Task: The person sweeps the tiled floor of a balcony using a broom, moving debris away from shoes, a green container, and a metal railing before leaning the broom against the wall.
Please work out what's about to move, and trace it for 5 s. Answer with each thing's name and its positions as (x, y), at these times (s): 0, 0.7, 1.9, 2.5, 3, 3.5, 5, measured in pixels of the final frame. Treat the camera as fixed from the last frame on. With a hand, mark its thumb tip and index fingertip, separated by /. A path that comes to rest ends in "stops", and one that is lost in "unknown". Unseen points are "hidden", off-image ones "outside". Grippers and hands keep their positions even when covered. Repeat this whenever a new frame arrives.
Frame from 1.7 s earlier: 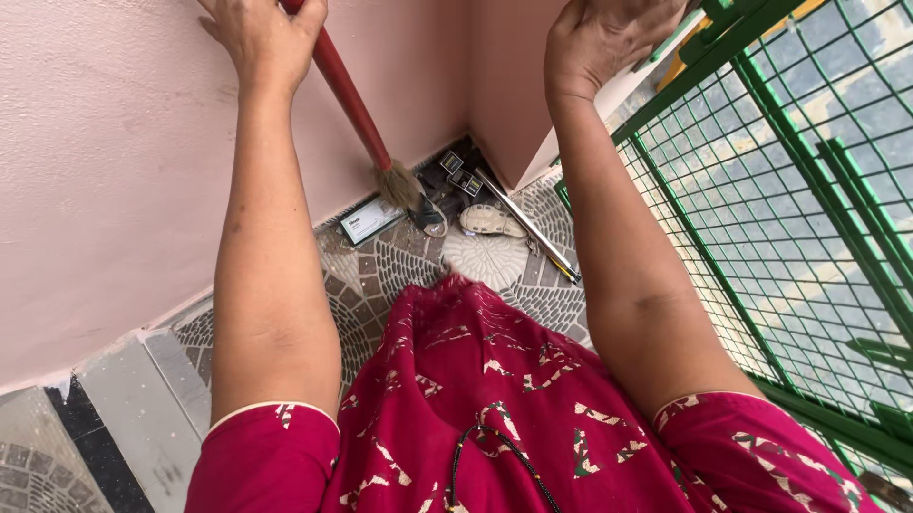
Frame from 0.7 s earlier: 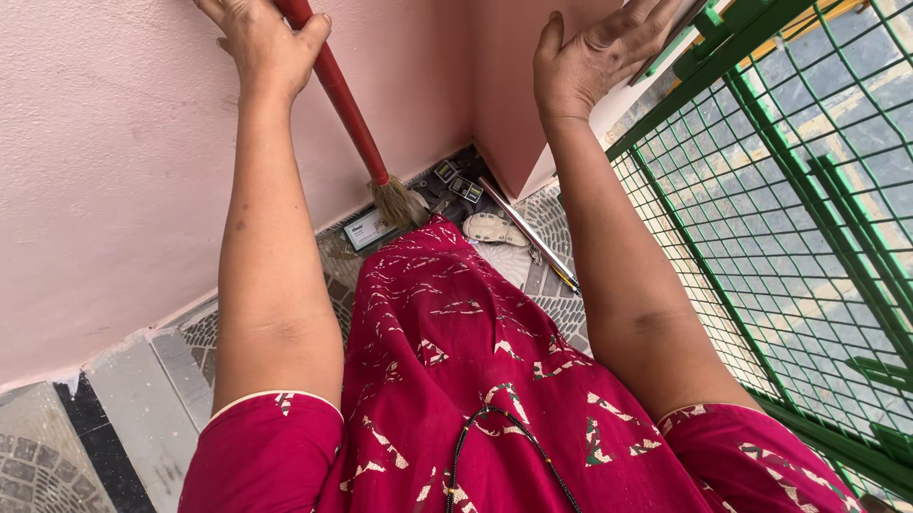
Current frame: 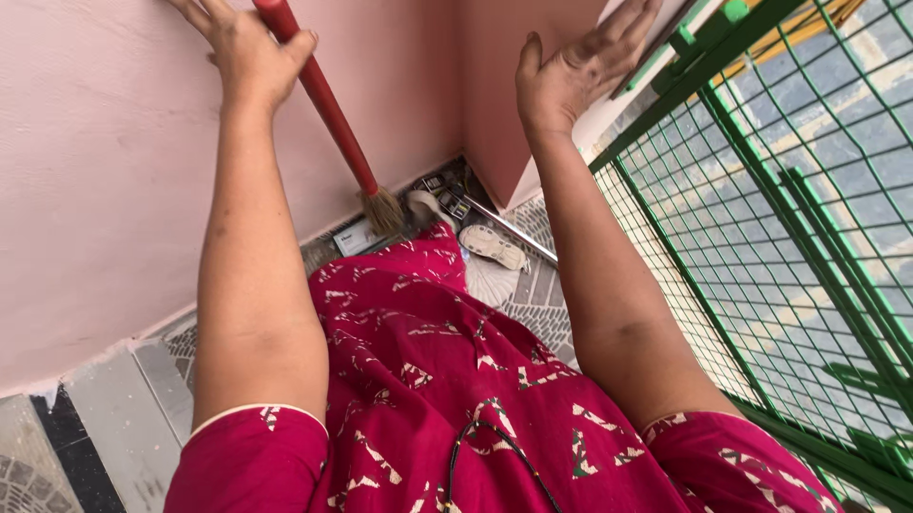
red-handled broom: (335, 125) (337, 113) (342, 104) (337, 120) (336, 110) stops
left hand: (307, 43)/(284, 40) (307, 32)/(288, 31) (309, 46)/outside (305, 30)/(283, 26) (304, 24)/outside (314, 25)/outside (314, 30)/(294, 35)
right hand: (538, 36)/(635, 6) (537, 34)/outside (538, 26)/outside (536, 31)/outside (540, 24)/outside (539, 28)/outside (537, 30)/outside

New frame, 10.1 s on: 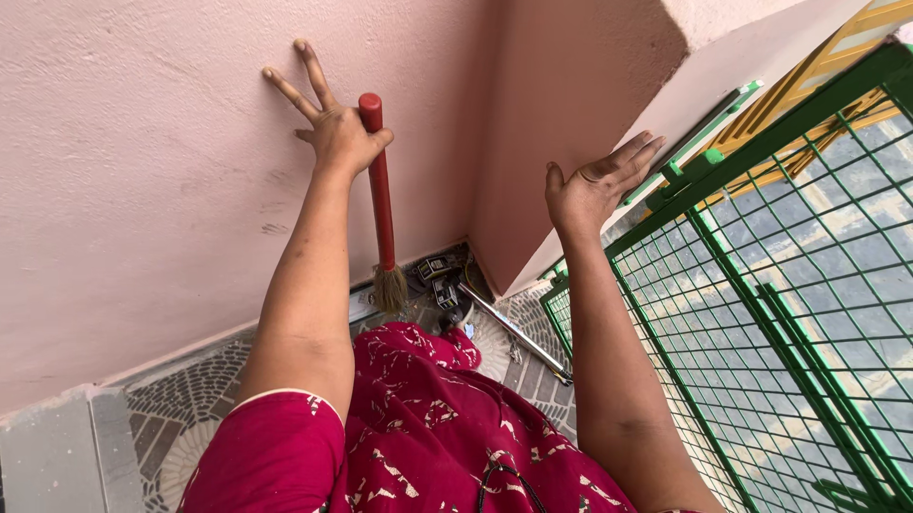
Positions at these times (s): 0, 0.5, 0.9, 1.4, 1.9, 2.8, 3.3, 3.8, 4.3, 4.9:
right hand: (554, 168)/(650, 135) (551, 166)/(651, 138) (555, 164)/(653, 136) (562, 172)/(653, 145) (583, 174)/(657, 161) stops

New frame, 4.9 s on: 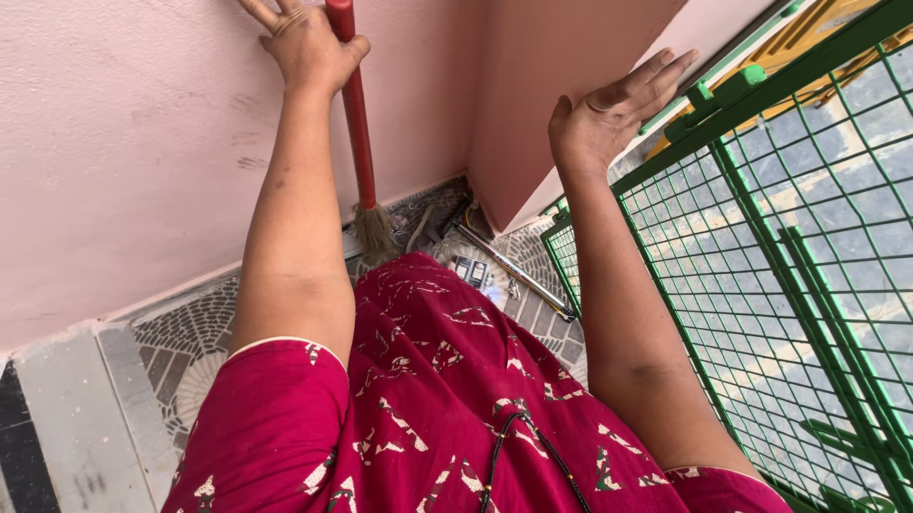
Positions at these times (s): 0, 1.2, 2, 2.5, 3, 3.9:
red-handled broom: (358, 135) (424, 147) (397, 142) (399, 143) (416, 128) (372, 80)
left hand: (365, 43)/(339, 40) (461, 79)/(428, 61) (422, 50)/(396, 38) (421, 52)/(395, 40) (445, 37)/(414, 31) outside
right hand: (573, 94)/(671, 62) (577, 88)/(667, 65) (576, 90)/(671, 57) (581, 93)/(675, 60) (581, 92)/(668, 63) (596, 88)/(684, 70)

